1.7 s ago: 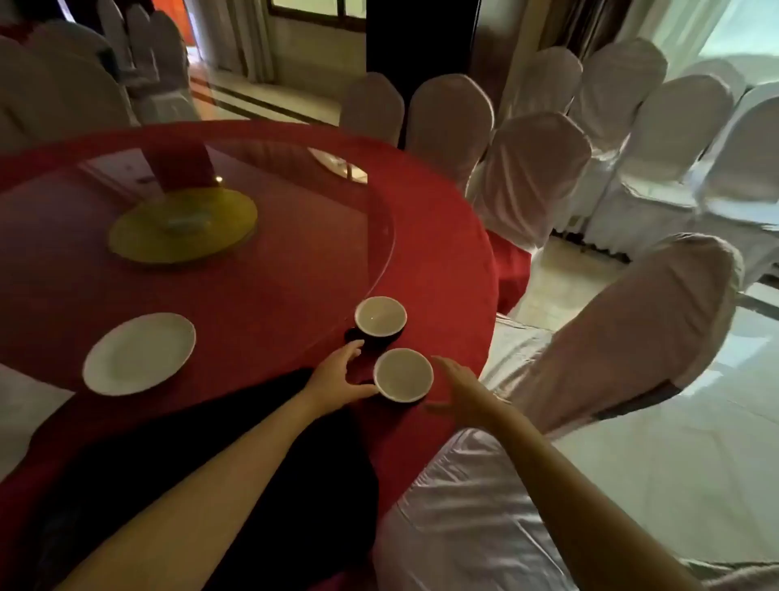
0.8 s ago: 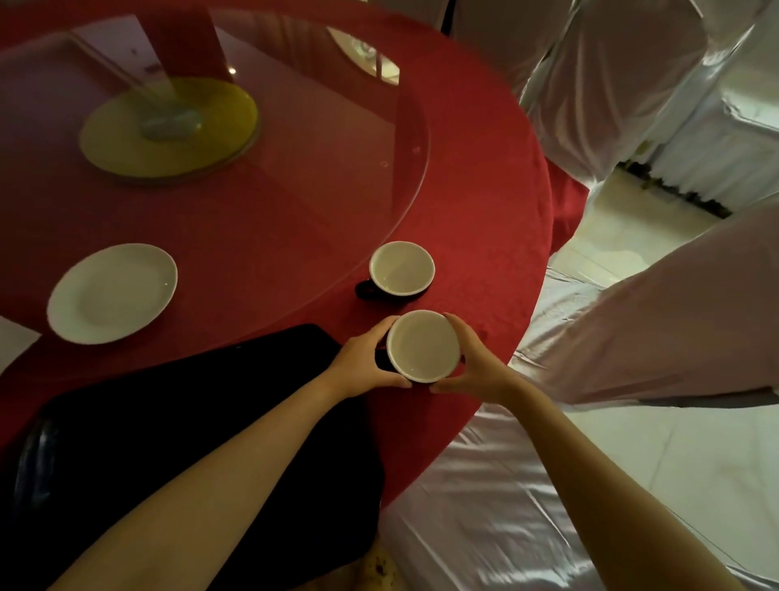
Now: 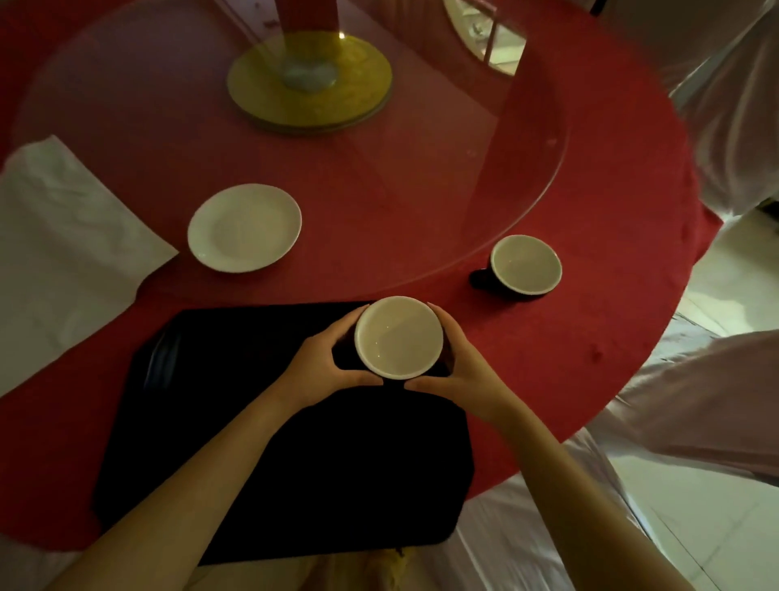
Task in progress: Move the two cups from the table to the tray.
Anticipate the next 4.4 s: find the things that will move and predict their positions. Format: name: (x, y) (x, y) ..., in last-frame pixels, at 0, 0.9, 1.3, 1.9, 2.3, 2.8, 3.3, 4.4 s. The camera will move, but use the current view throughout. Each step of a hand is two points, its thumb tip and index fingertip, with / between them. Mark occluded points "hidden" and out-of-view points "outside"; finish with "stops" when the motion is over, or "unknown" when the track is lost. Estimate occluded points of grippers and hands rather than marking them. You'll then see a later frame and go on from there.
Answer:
black cup with white interior: (523, 268) (523, 268) (523, 268) (523, 268) (526, 267) (542, 261) (443, 420) (403, 452)
left hand: (387, 380)/(375, 303) (385, 379)/(378, 306) (368, 314)/(359, 270) (501, 293)/(482, 240) (505, 295)/(497, 246) (517, 300)/(522, 231) (419, 466)/(407, 364) (383, 497)/(370, 403)
right hand: (405, 388)/(424, 307) (400, 383)/(424, 299) (453, 358)/(485, 294) (532, 308)/(579, 265) (527, 301)/(544, 260) (538, 303)/(572, 250) (445, 482)/(477, 389) (403, 510)/(443, 410)

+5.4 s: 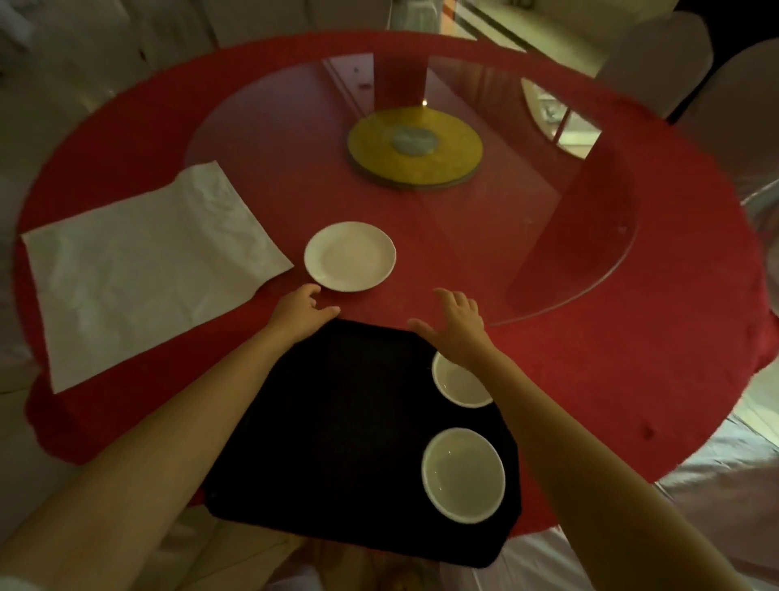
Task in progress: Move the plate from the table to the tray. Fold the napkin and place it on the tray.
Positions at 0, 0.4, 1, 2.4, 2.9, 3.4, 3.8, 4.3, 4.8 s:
small white plate: (349, 256) (349, 255) (353, 260) (336, 367) (334, 375) (335, 373) (327, 372) (323, 377) (323, 377)
left hand: (340, 308)/(318, 289) (314, 252)/(306, 230) (312, 260)/(317, 230) (287, 370)/(293, 327) (283, 378)/(290, 343) (278, 367)/(283, 351) (282, 346)/(286, 320) (190, 331)/(187, 305) (126, 311)/(120, 288)
right hand: (409, 319)/(436, 287) (361, 284)/(394, 256) (370, 279)/(390, 249) (367, 380)/(374, 346) (357, 387)/(373, 353) (359, 387)/(378, 353) (347, 371)/(372, 334) (267, 317)/(299, 289) (239, 276)/(253, 269)

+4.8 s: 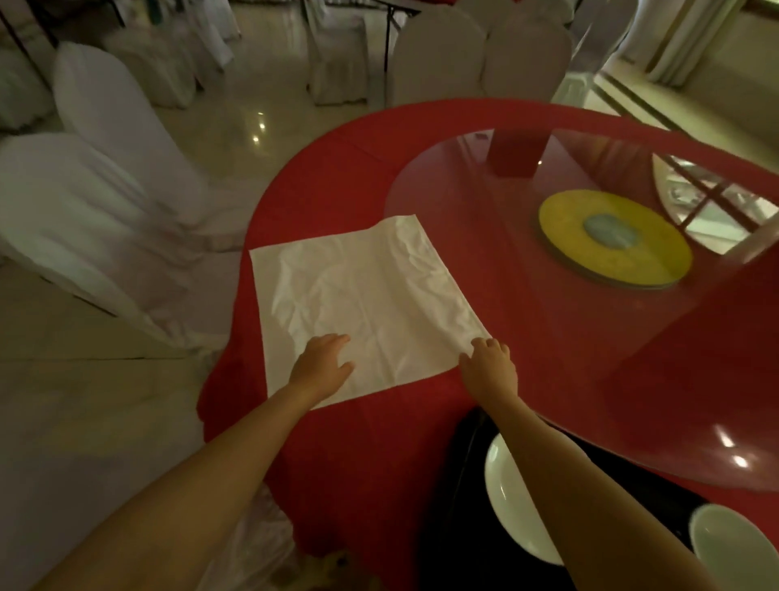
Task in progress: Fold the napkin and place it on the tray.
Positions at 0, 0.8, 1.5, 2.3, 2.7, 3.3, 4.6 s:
white cloth napkin: (363, 307) (355, 305) (331, 318) (327, 327) (320, 323) (317, 329) (318, 332)
left hand: (354, 360)/(346, 333) (362, 361)/(355, 326) (339, 248)/(336, 254) (287, 259)/(293, 263) (260, 251)/(261, 249) (240, 266)/(246, 265) (309, 348)/(292, 333)
right hand: (467, 354)/(474, 347) (478, 326)/(479, 326) (328, 327)/(325, 312) (280, 396)/(273, 379) (281, 416)/(281, 409) (271, 414)/(274, 415) (308, 315)/(303, 290)

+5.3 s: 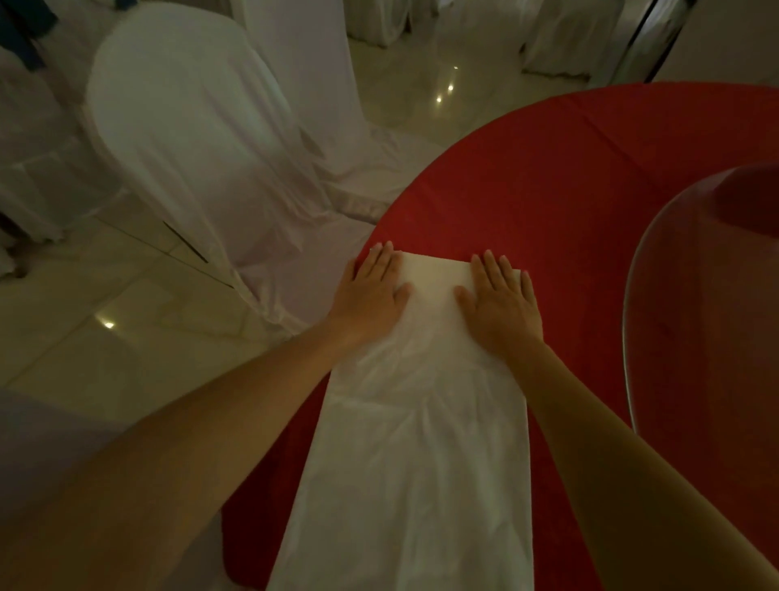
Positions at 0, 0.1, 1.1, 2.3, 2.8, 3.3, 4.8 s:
white cloth napkin: (420, 420) (420, 422) (420, 445) (407, 583) outside (408, 526) (411, 524)
left hand: (406, 283)/(396, 249) (403, 273)/(399, 242) (385, 246)/(379, 245) outside outside (377, 499)/(374, 433) (335, 445)/(336, 417)
right hand: (460, 287)/(479, 255) (466, 282)/(483, 252) (536, 287)/(537, 290) outside outside (406, 527)/(437, 454) (515, 460)/(520, 446)

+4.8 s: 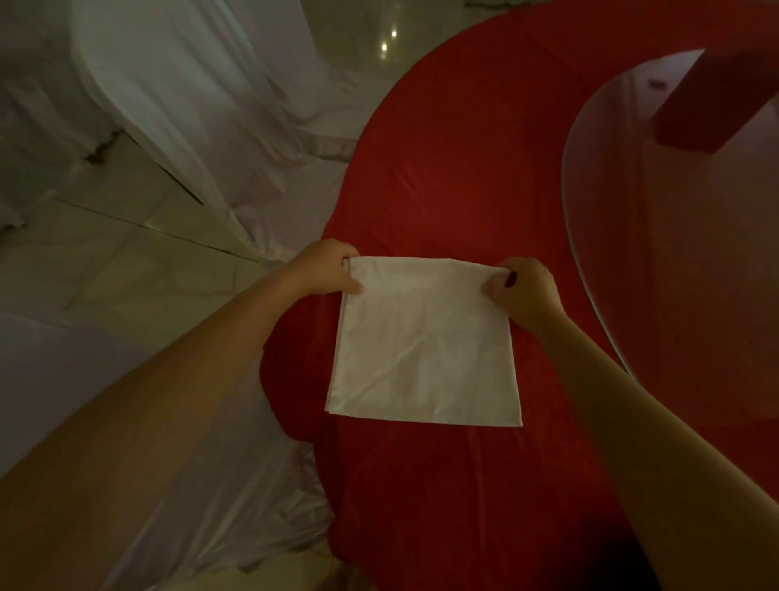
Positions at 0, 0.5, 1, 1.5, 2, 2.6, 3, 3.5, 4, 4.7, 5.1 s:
white cloth napkin: (425, 341) (424, 338) (421, 368) (422, 377) (419, 373) (425, 373) (422, 375) (422, 375) (424, 377) (420, 376) (421, 369)
left hand: (362, 288)/(358, 273) (351, 272)/(355, 266) (334, 402)/(347, 387) (349, 429)/(348, 410) (394, 363)/(382, 321) (363, 360)/(347, 318) (325, 361)/(309, 338) (334, 395)/(327, 386) (345, 398)/(333, 404) (348, 375)/(341, 373) (347, 354)/(349, 355)
right hand: (493, 279)/(495, 273) (509, 280)/(505, 274) (515, 406)/(502, 392) (517, 433)/(504, 411) (405, 365)/(413, 324) (482, 349)/(500, 310) (556, 358)/(550, 345) (519, 409)/(522, 406) (522, 404)/(523, 407) (503, 386)/(505, 396) (508, 373)/(509, 376)

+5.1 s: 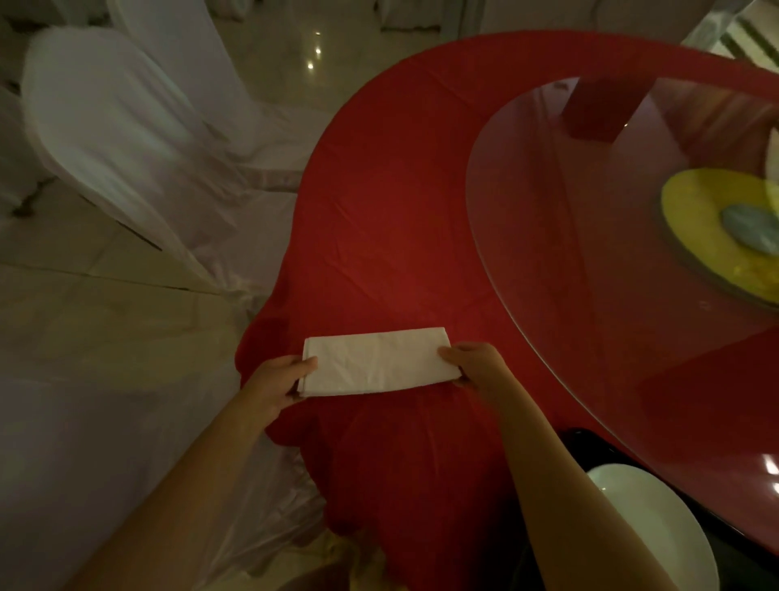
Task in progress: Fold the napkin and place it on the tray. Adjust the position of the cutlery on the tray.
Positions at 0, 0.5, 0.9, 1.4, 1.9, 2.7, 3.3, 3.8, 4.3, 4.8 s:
small white plate: (652, 530) (652, 530) (652, 530) (652, 530) (652, 530) (639, 555) (632, 541) (639, 551) (652, 564) (652, 564)
white cloth napkin: (377, 362) (477, 373) (615, 589) outside outside outside outside outside outside outside
left hand: (317, 360)/(319, 360) (395, 347)/(392, 338) (513, 529)/(511, 511) outside outside (587, 581)/(584, 561) (575, 556)/(578, 537) (578, 558)/(581, 540) outside outside
right hand: (440, 353)/(443, 355) (572, 391)/(568, 392) outside outside outside outside outside outside outside outside

